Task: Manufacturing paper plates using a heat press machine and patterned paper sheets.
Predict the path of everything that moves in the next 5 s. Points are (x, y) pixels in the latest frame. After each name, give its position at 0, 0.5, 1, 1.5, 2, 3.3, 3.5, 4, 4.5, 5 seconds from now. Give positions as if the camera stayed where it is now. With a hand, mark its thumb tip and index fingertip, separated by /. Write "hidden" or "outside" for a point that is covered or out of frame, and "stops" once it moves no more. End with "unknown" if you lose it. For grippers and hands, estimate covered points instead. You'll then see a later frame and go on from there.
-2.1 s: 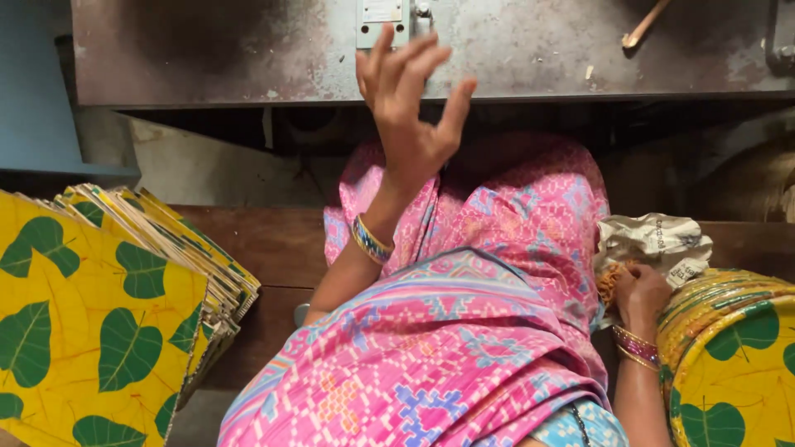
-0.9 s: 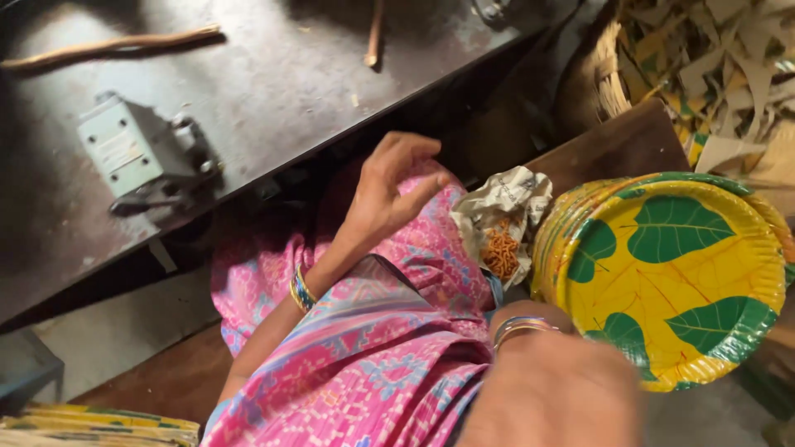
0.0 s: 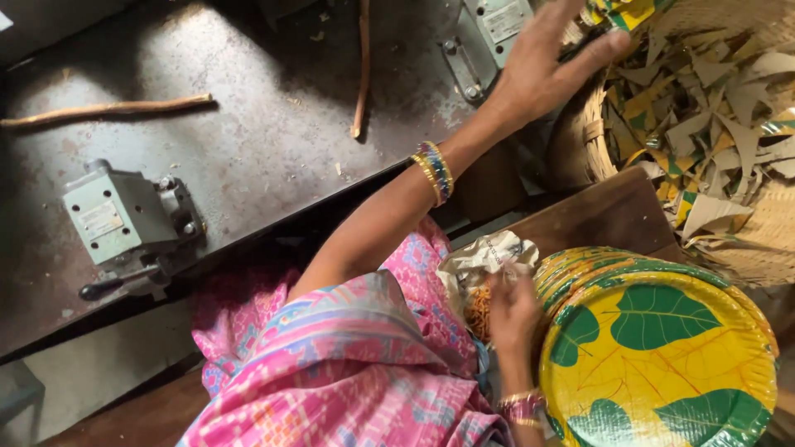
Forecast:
yellow leaf-print paper plate: hidden hidden hidden hidden hidden (278, 172) (301, 213) (291, 155) (378, 140) (662, 337)
yellow-green paper offcut: hidden hidden hidden outside (165, 109) stops
black-knobbed valve lever: hidden (578, 63) hidden hidden hidden hidden hidden outside hidden hidden
left hand: (607, 46)/(594, 4) (372, 193)/(371, 182) (231, 68)/(244, 69) outside outside (271, 264)/(276, 258) (288, 303)/(284, 300) (261, 256)/(263, 243) (320, 251)/(327, 254) (558, 350)/(588, 355)
right hand: (497, 274)/(506, 271) outside outside outside outside unknown

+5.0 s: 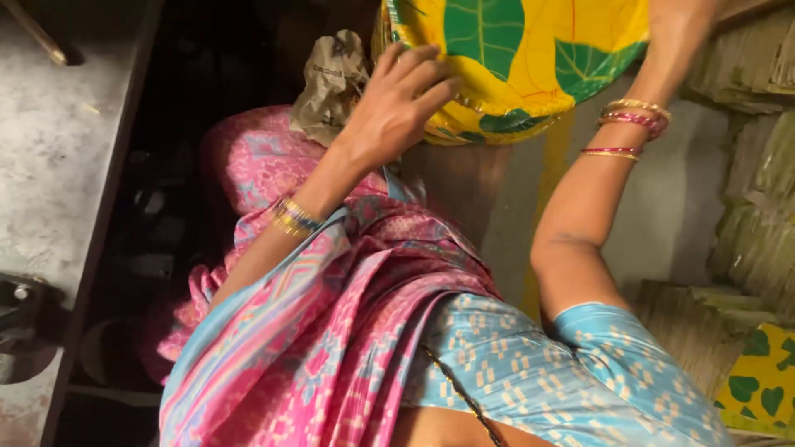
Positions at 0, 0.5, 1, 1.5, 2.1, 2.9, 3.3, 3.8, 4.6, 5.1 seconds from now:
yellow leaf-print paper plate: (522, 25) (527, 23) outside stops
left hand: (425, 101)/(447, 81) (441, 132)/(459, 106) (342, 342)/(357, 337) (273, 358)/(270, 347) outside/(78, 441) outside outside outside outside outside
right hand: (575, 16)/outside (624, 18)/outside (249, 74)/(226, 50) outside outside outside outside (111, 59)/(70, 13) outside outside

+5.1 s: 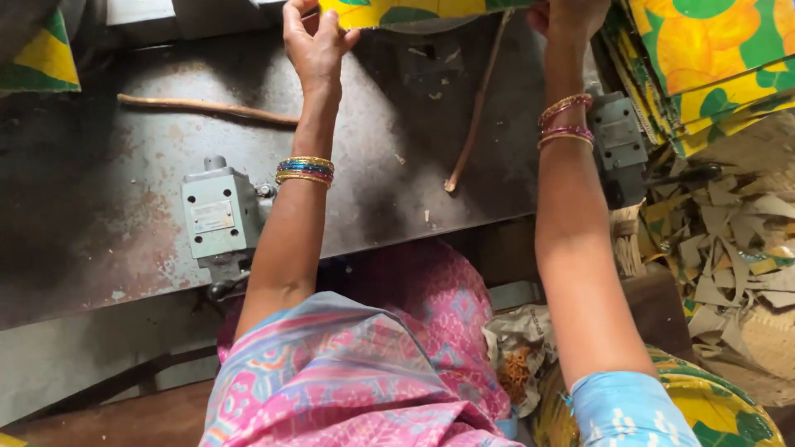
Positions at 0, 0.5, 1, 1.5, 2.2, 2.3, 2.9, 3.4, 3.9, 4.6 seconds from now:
yellow leaf-print paper sheet: (422, 10) (421, 15) outside (449, 12) (449, 12) (449, 12) (449, 12) (449, 12) (449, 12) (446, 30)
black-knobbed valve lever: (696, 174) (696, 174) (696, 174) (696, 174) (682, 172) (685, 172) hidden hidden (672, 220) (669, 213)
left hand: (329, 7)/outside (331, 8)/outside (330, 12)/outside (322, 38)/(293, 30) (362, 347)/(359, 337) (339, 351)/(337, 344) (311, 349)/(311, 347) (325, 332)/(324, 332) (346, 86)/(340, 89) (327, 32)/(336, 44)

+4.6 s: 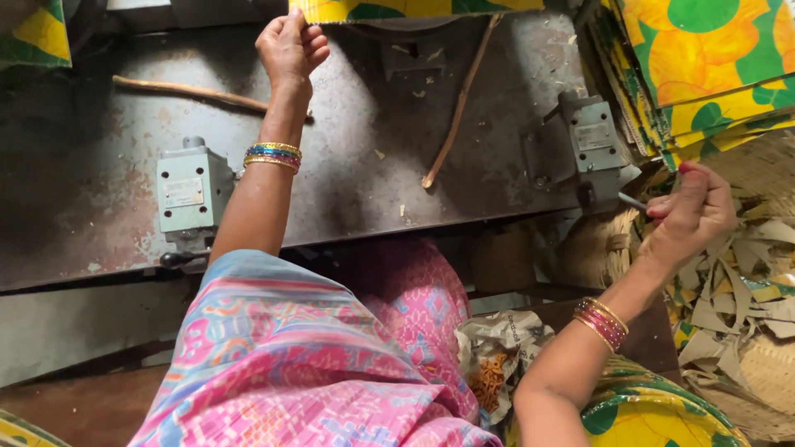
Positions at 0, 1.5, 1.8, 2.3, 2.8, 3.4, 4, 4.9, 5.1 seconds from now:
yellow leaf-print paper sheet: (416, 9) hidden hidden (325, 10) outside stops
black-knobbed valve lever: (636, 204) (635, 202) (632, 200) (635, 195) (640, 168) hidden hidden hidden hidden
left hand: (293, 7)/(303, 20) outside/(309, 13) outside/(314, 12) (297, 7)/(306, 27) (375, 264)/(372, 280) (251, 314)/(257, 314) (126, 294)/(136, 286) (49, 159)/(74, 151) (30, 70)/(71, 76)
right hand: (698, 170)/(685, 169) (699, 170)/(686, 169) (696, 166)/(684, 166) (699, 160)/(688, 160) (674, 106)/(663, 105) (354, 200)/(359, 174) (141, 179)/(155, 156) (71, 165)/(92, 157) (68, 173)/(86, 167)

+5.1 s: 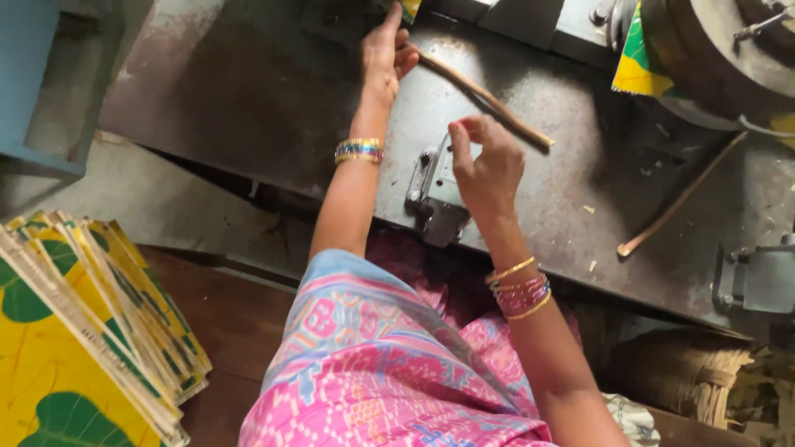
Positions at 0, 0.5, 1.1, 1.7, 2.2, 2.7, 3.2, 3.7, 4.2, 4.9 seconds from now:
long curved paper offcut: (407, 10) (336, 115) (366, 153) stops
yellow leaf-print paper plate: hidden hidden outside (318, 169) (661, 344) outside outside outside outside outside
yellow-green paper offcut: hidden hidden hidden hidden hidden outside (699, 352) (570, 260) (644, 389) hidden
left hand: (393, 8)/(399, 25) (359, 121)/(357, 134) outside (279, 286)/(297, 278) (518, 407)/(546, 409) outside (691, 351)/(690, 343) (571, 257)/(569, 250) (620, 381)/(619, 367) (612, 275)/(606, 261)
right hand: (454, 124)/(461, 125) (454, 136)/(460, 140) (447, 137)/(454, 140) (499, 147)/(499, 134) outside outside outside outside outside outside

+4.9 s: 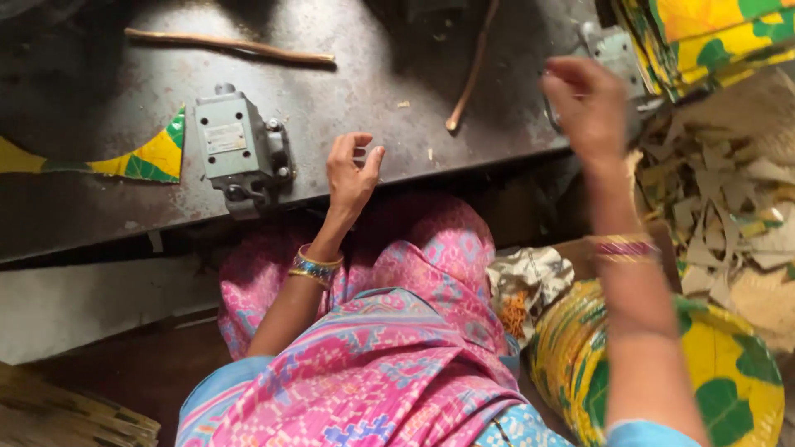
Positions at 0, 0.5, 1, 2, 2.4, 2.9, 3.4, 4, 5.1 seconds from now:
bundle of leaf-print paper sheets: hidden hidden outside outside (380, 256) (376, 202) (407, 172) (384, 208) (392, 171)
left hand: (381, 151)/(371, 142) (330, 253)/(320, 253) unknown
right hand: (555, 84)/(563, 63) (634, 127)/(641, 137) (86, 418)/(83, 389) (181, 400)/(149, 343) (509, 309)/(505, 280) (474, 251)/(485, 225) (479, 228)/(498, 207) (476, 235)/(496, 227) (193, 52)/(193, 31)

